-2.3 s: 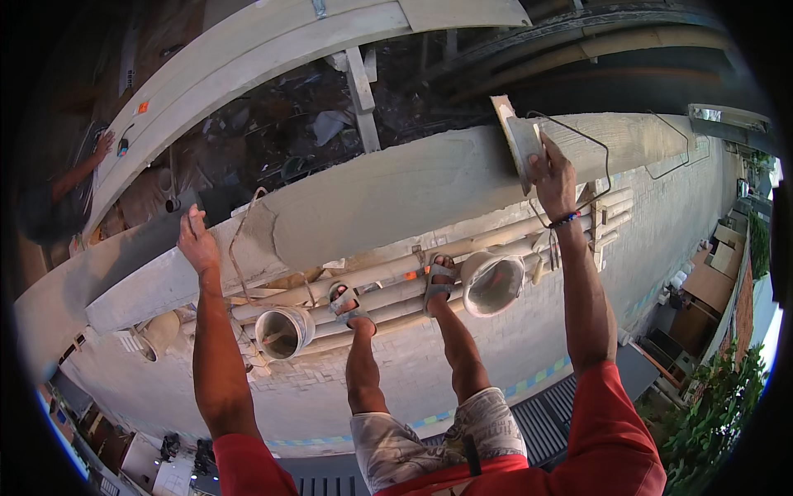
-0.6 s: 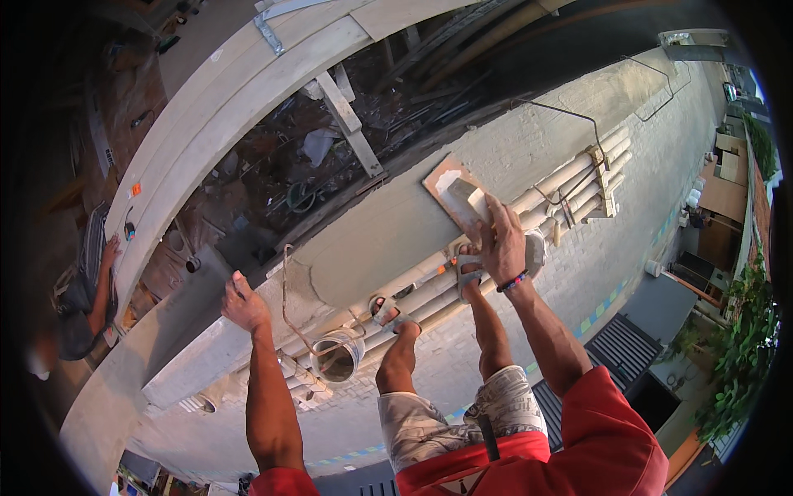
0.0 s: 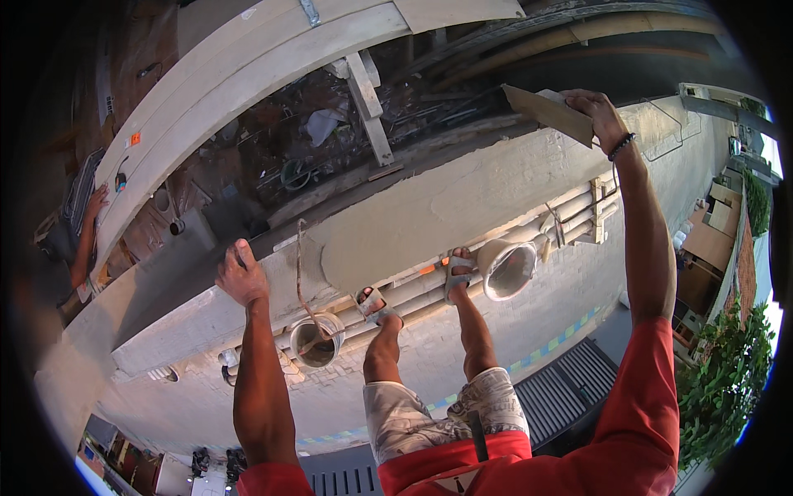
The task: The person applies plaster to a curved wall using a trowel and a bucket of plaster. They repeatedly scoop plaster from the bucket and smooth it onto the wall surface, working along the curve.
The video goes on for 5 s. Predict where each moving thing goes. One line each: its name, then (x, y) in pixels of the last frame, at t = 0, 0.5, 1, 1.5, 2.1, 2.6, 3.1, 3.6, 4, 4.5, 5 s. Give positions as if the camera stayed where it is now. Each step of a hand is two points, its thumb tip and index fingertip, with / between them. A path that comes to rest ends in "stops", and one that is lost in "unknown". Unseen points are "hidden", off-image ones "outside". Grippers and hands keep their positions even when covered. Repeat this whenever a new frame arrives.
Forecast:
wooden plastering trowel: (548, 114) (493, 132) (547, 146) (537, 191) (544, 245) (450, 267) (553, 186) (391, 292) (502, 171) (452, 234) (451, 204)
right hand: (571, 101)/(559, 98) (497, 107)/(489, 110) (581, 157)/(559, 140) (531, 212)/(547, 200) (546, 262)/(560, 247) (460, 293)/(471, 271) (560, 202)/(574, 193) (415, 312)/(421, 288) (515, 189)/(529, 174) (448, 266)/(471, 242) (448, 226)/(469, 209)

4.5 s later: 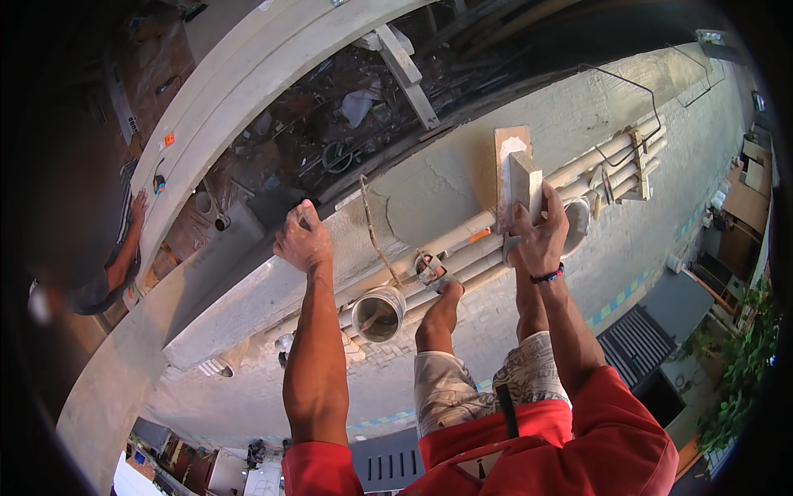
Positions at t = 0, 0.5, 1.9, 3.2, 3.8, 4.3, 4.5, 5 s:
wooden plastering trowel: (517, 177) (511, 149) (512, 150) (579, 125) (549, 129) (475, 163) (601, 125) (568, 203)
left hand: (308, 202)/(301, 209) (312, 197)/(305, 207) (298, 205)/(289, 216) (296, 208)/(287, 219) (308, 203)/(301, 211) (309, 203)/(304, 210) (309, 202)/(304, 209) (300, 207)/(290, 216)
right hand: (517, 209)/(536, 184) (510, 172)/(529, 152) (528, 173)/(538, 147) (589, 145)/(599, 130) (562, 149)/(572, 132) (487, 193)/(500, 172) (603, 141)/(618, 136) (589, 215)/(576, 204)

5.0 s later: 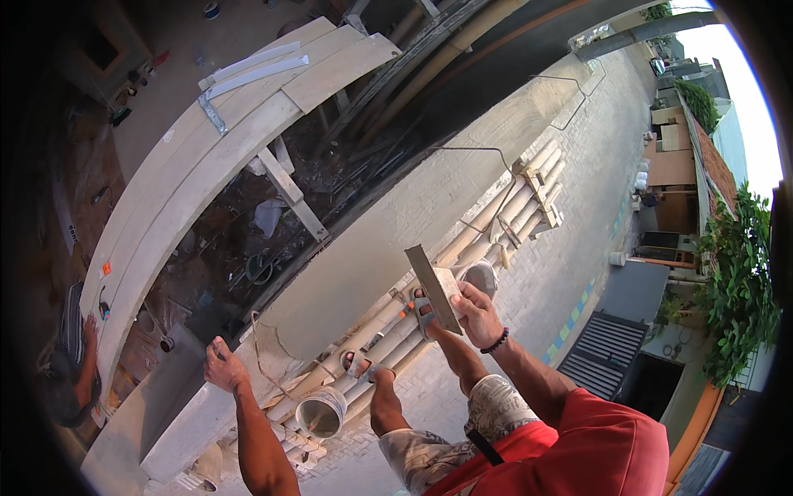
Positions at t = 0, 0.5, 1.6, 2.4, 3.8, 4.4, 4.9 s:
wooden plastering trowel: (435, 289) (534, 228) (551, 335) (622, 146) (587, 271) (584, 279) (615, 301)
left hand: (219, 338)/(214, 344) (212, 337)/(208, 346) (214, 330)/(210, 333) (379, 447)/(378, 444) (388, 417)/(390, 414) (357, 391)/(348, 391) (238, 360)/(210, 369)
right hand: (457, 295)/(446, 286) (554, 237)/(531, 230) (562, 332)/(556, 334) (627, 156)/(624, 156) (596, 274)/(594, 275) (599, 280)/(593, 280) (628, 303)/(620, 300)

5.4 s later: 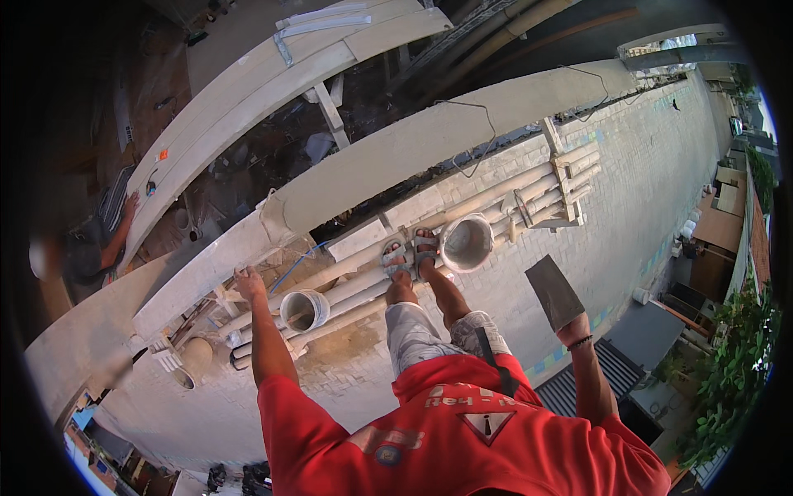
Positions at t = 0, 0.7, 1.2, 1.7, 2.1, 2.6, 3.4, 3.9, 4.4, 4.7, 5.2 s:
wooden plastering trowel: (554, 293) (493, 273) (437, 292) (517, 275) (517, 336) (498, 343) (509, 350) (578, 280) (543, 206) (546, 218) (558, 210)
wide white plaster bucket: (466, 243) (466, 243) (466, 243) (466, 243) (466, 243) (466, 243) (478, 258) (497, 271) (505, 271) (504, 260) (510, 231)
left hand: (252, 262)/(237, 266) (473, 295)/(477, 276) (438, 307)/(440, 276) (405, 278)/(399, 272) (388, 270)/(384, 272) (429, 251)/(421, 240) (451, 267)/(442, 260) (474, 285)/(465, 278) (486, 272)/(482, 258) (488, 259)/(480, 241) (438, 260)/(423, 237)
right hand: (569, 298)/(558, 289) (513, 276)/(495, 278) (460, 289)/(448, 302) (534, 285)/(519, 279) (527, 342)/(521, 340) (512, 349)/(501, 343) (521, 358)/(510, 353) (580, 301)/(572, 287) (566, 220)/(545, 201) (574, 217)/(540, 208) (575, 219)/(554, 214)

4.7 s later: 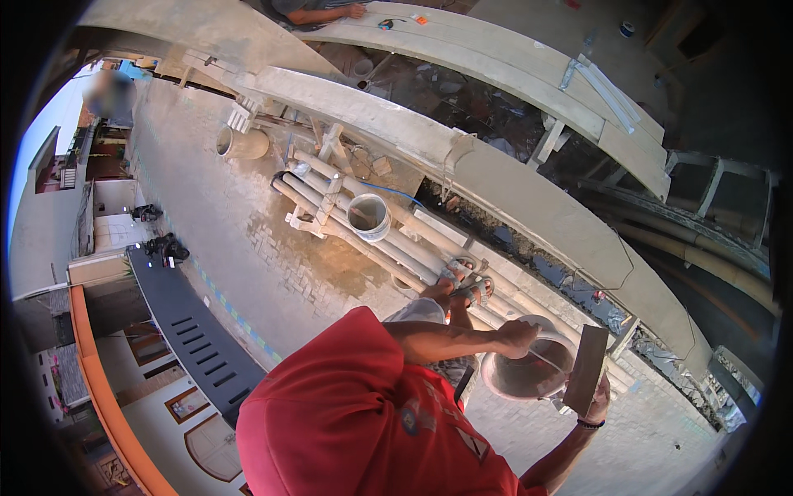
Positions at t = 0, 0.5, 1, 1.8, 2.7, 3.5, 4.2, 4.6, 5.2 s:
wooden plastering trowel: (586, 370) (589, 378) (585, 423) (476, 462) (549, 458) (545, 448) (536, 436) (533, 447) (509, 465)
wide white plaster bucket: (529, 361) (548, 353) (547, 387) (462, 425) (530, 412) (522, 406) (515, 409) (518, 413) (489, 437)
left hand: (524, 348)/(533, 333) (499, 308)/(509, 285) (368, 262)/(363, 264) (395, 225)/(393, 224) (369, 281)/(371, 281) (372, 259)/(372, 260) (373, 270)/(372, 268) (389, 256)/(389, 255) (426, 252)/(421, 246)
right hand: (601, 389)/(589, 361) (590, 395)/(583, 377) (574, 439)/(576, 427) (469, 468)/(467, 464) (540, 468)/(545, 459) (537, 458)/(542, 450) (529, 448)/(528, 438) (525, 458)/(524, 453) (502, 475)/(501, 468)

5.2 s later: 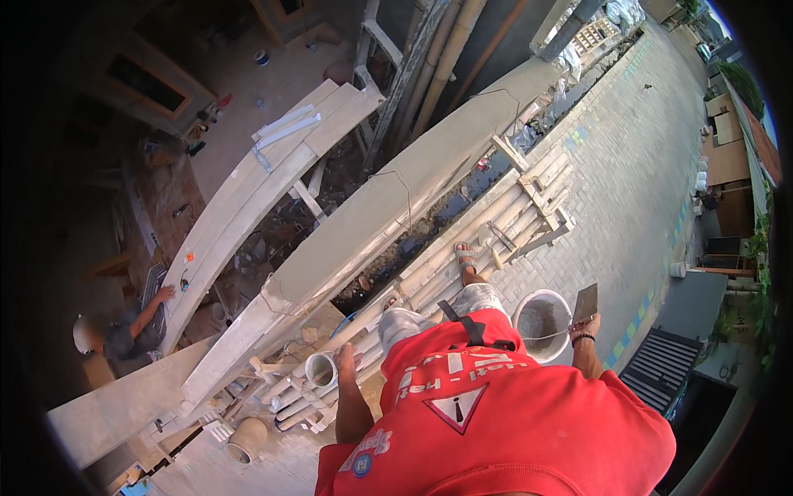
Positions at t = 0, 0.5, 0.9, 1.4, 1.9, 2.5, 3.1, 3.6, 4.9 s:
wooden plastering trowel: (585, 304) (602, 254) (622, 233) (621, 278) (631, 283) (623, 204) (597, 164) (588, 163) (520, 165)
wide white plaster bucket: (543, 325) (568, 260) (584, 232) (580, 294) (586, 289) (597, 213) (578, 181) (560, 178) (564, 170)
left hand: (348, 343)/(346, 343) (392, 295)/(390, 297) (405, 295)/(404, 298) (400, 283)/(400, 286) (421, 269)/(419, 270) (489, 202)/(482, 205) (499, 206)/(491, 205) (503, 194)/(500, 188) (514, 170)/(515, 165)
right hand: (595, 311)/(586, 312) (611, 264)/(603, 259) (629, 243)/(624, 240) (629, 287)/(622, 285) (638, 292)/(632, 291) (633, 208)/(627, 207) (604, 165)/(600, 168) (595, 167)/(590, 166) (529, 169)/(521, 167)

